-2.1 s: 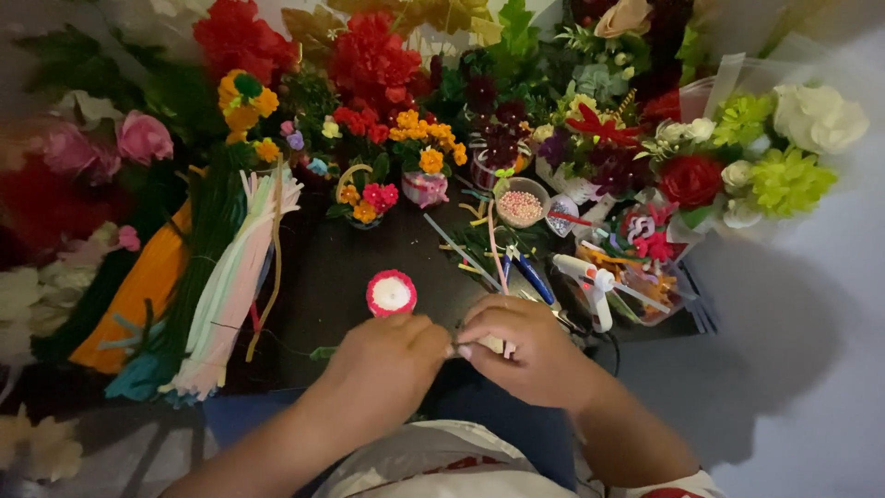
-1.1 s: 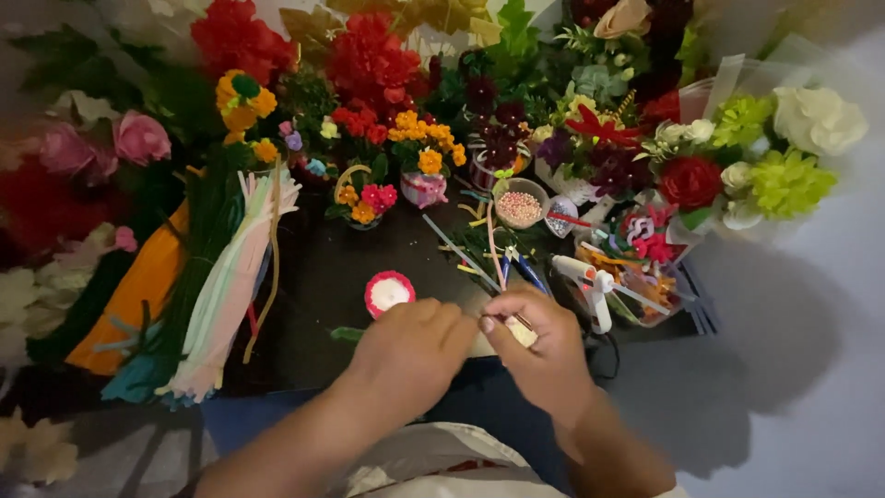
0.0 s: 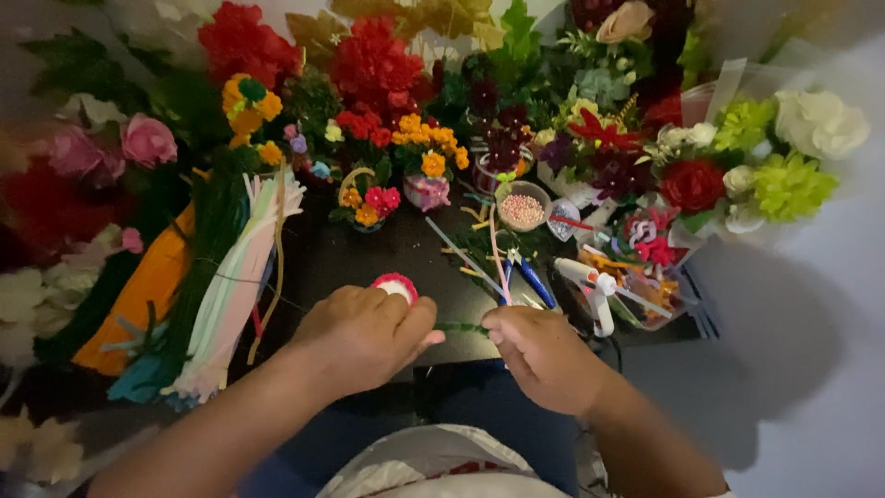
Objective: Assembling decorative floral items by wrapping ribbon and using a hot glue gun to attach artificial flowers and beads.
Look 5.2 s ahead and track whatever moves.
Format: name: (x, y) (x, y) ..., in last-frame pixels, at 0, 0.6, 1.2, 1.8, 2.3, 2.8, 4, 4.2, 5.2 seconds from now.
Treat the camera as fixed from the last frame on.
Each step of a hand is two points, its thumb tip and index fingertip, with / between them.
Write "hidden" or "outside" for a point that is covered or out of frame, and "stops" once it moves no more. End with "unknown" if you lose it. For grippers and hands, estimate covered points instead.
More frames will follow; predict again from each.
dark green pipe cleaner: (459, 328) (409, 296) (362, 267) (355, 238) (387, 282) (419, 326) (415, 268) (402, 271) (381, 279)
thin dark floral wire: (265, 290) (328, 291) (377, 291) hidden hidden hidden hidden hidden hidden
left hand: (444, 335)/(415, 316) (381, 279)/(395, 275) (330, 195)/(348, 214) (352, 253)/(364, 245) (394, 301)/(409, 303) (390, 331)/(397, 330) (389, 276)/(382, 297) (391, 262)/(391, 280) (366, 306)/(360, 282)
right hand: (496, 335)/(492, 335) (543, 315)/(546, 221) (404, 313)/(392, 317) (503, 310)/(495, 308) (406, 306)/(398, 284) (475, 322)/(458, 326) (436, 282)/(429, 259) (412, 278)/(408, 268) (388, 271)/(384, 272)

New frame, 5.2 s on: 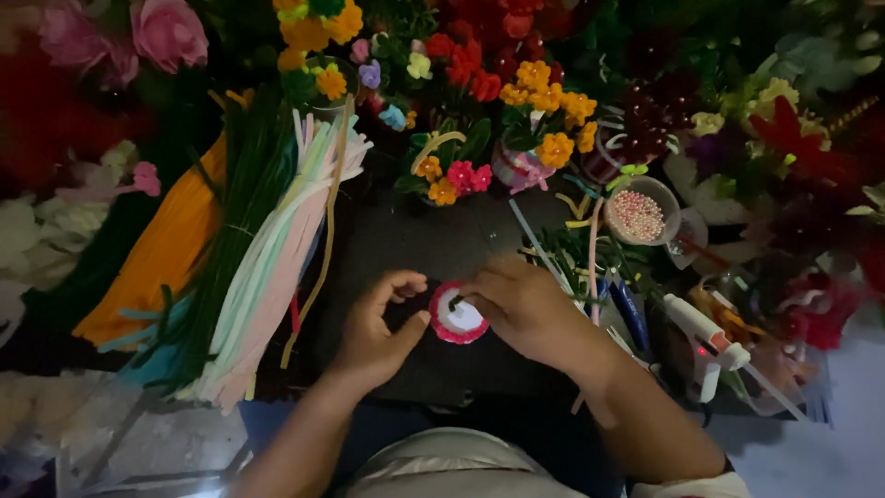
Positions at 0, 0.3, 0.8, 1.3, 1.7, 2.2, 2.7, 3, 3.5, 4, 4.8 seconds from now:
small pink woven basket with white filling: (459, 313) (459, 313) (455, 316) (466, 306) (474, 308) (495, 307) (497, 307) (497, 308) (506, 309) (504, 312) (514, 312)
dark green pipe cleaner: (455, 300) (439, 299) (447, 295) (460, 286) (471, 292) (495, 289) (495, 288) (488, 324) (498, 330) (497, 329) (512, 332)
left hand: (425, 313)/(423, 283) (435, 318)/(436, 296) (441, 316)/(443, 310) (456, 327)/(458, 315) (474, 343)/(474, 324) (479, 336)/(480, 319) (485, 338)/(493, 321) (479, 328)/(494, 294) (502, 338)/(497, 300) (507, 345)/(495, 313) (513, 351)/(508, 328)
right hand: (466, 291)/(460, 291) (453, 294)/(446, 293) (456, 293)/(450, 293) (480, 294)/(472, 293) (485, 288)/(477, 288) (522, 303)/(510, 293) (516, 295)/(504, 289) (511, 284)/(503, 284) (524, 301)/(516, 297) (507, 308)/(500, 297) (534, 300)/(522, 294)

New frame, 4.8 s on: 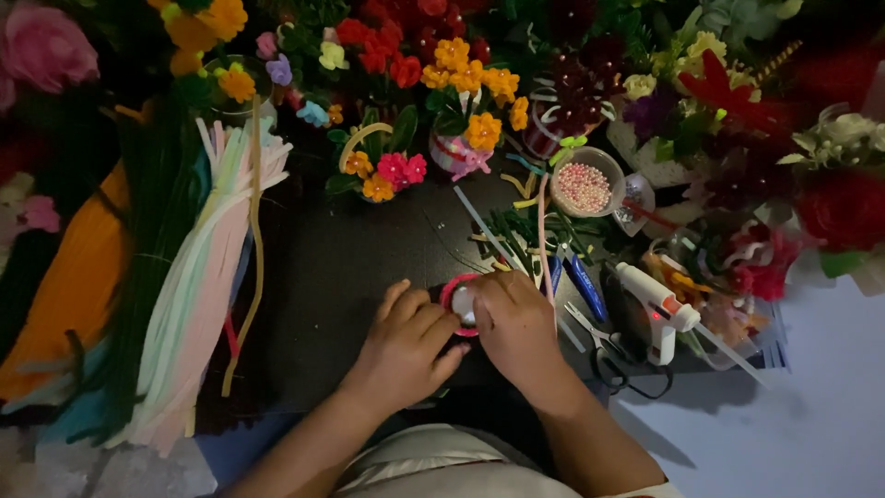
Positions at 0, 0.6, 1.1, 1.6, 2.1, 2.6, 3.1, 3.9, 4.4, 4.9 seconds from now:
small pink woven basket with white filling: (462, 306) (467, 306) (467, 311) (472, 313) (470, 313) (478, 317) (469, 326) (469, 326) (468, 319) (454, 341)
dark green pipe cleaner: (465, 325) (467, 286) (467, 291) (473, 294) (475, 294) (483, 324) (475, 347) hidden hidden hidden
white hot glue gun: (660, 304) (660, 304) (660, 304) (660, 304) (660, 304) (660, 304) (651, 293) (583, 352) (532, 330) (518, 377)
left hand: (468, 344)/(460, 321) (464, 315)/(454, 298) (469, 325)/(454, 308) (468, 328)/(465, 298) (471, 330)/(469, 292) (478, 297)/(483, 296) (448, 299)/(461, 297) (378, 305)/(397, 283) (469, 358)/(470, 287) (456, 378)/(448, 295)
right hand: (484, 289)/(470, 286) (485, 290)/(485, 286) (487, 299)/(484, 298) (493, 313)/(482, 298) (492, 314)/(481, 293) (616, 360)/(612, 359) (631, 321)/(653, 321) (568, 378)/(568, 334) (523, 353)/(536, 342) (509, 378)/(520, 377)

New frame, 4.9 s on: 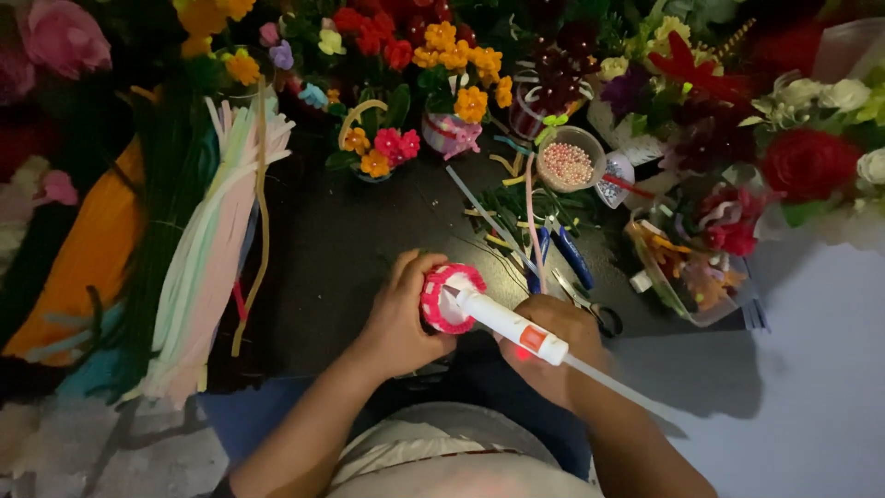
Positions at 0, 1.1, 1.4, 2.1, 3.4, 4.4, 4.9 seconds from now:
white hot glue gun: (512, 326) (513, 341) (503, 355) (515, 336) (508, 344) (498, 358) (497, 361)
left hand: (454, 339)/(444, 261) (458, 350)/(445, 276) (454, 353)/(446, 273) (450, 347)/(438, 272) (436, 323)/(422, 260) (448, 340)/(433, 267) (445, 345)/(437, 269)
right hand: (503, 334)/(514, 332) (509, 337)/(527, 347) (497, 352)/(519, 359) (514, 336)/(528, 341) (513, 347)/(531, 355) (504, 356)/(524, 367) (499, 359)/(521, 369)

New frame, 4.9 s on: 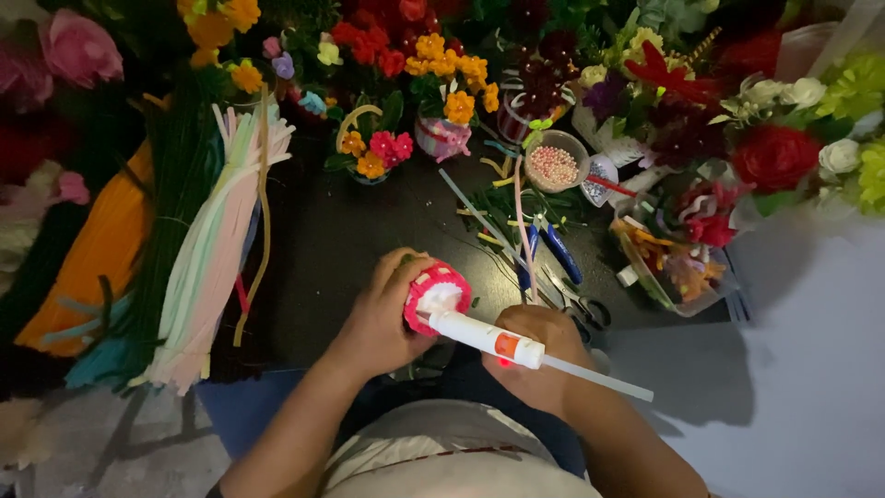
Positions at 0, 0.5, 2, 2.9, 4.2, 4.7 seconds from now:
small pink woven basket with white filling: (437, 297) (437, 303) (386, 264) (331, 221) (390, 234) (414, 250)
dark green pipe cleaner: hidden hidden hidden (306, 271) (445, 256) (437, 240)
white hot glue gun: (487, 339) (485, 339) (650, 269) (621, 266) stops
left hand: (440, 335)/(431, 262) (438, 341)/(436, 266) (407, 296)/(368, 247) (271, 320)/(224, 292) (378, 228)/(372, 202) (375, 241)/(400, 227)
right hand: (491, 346)/(512, 355) (491, 348)/(507, 352) (604, 289)/(617, 285) (635, 301)/(654, 296) (451, 219)/(434, 200) (446, 252)/(431, 231)

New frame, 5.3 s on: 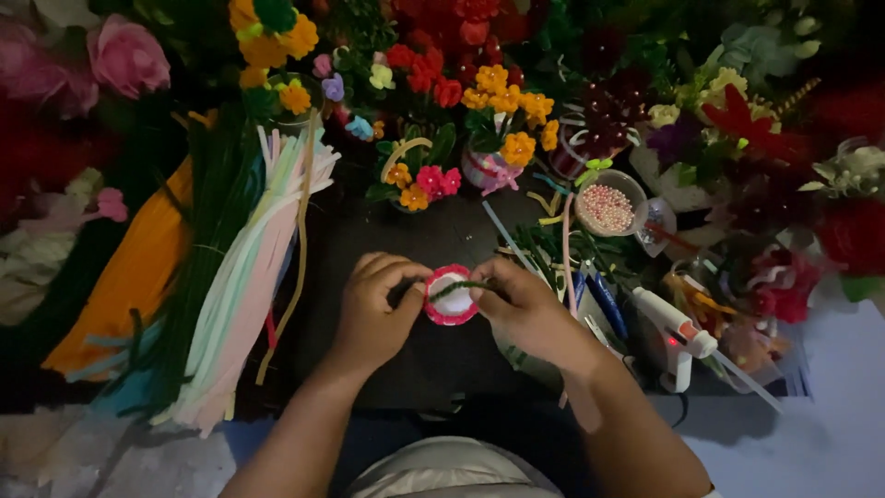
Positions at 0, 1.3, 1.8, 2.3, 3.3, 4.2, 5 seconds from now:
small pink woven basket with white filling: (451, 296) (451, 296) (451, 296) (451, 296) (464, 311) (473, 321) (472, 324)
dark green pipe cleaner: (456, 288) (443, 295) (435, 288) (454, 282) (472, 295) (475, 343) (472, 314)
left hand: (421, 287)/(433, 276) (418, 296)/(430, 281) (431, 295)/(432, 273) (429, 298)/(440, 290) (433, 321)/(453, 293) (446, 337)/(455, 309) (465, 347)/(468, 331)
right hand: (477, 291)/(468, 289) (462, 287)/(452, 287) (453, 280)/(452, 282) (474, 297)/(452, 292) (491, 305)/(478, 293) (503, 314)/(503, 294) (487, 320)/(479, 320)

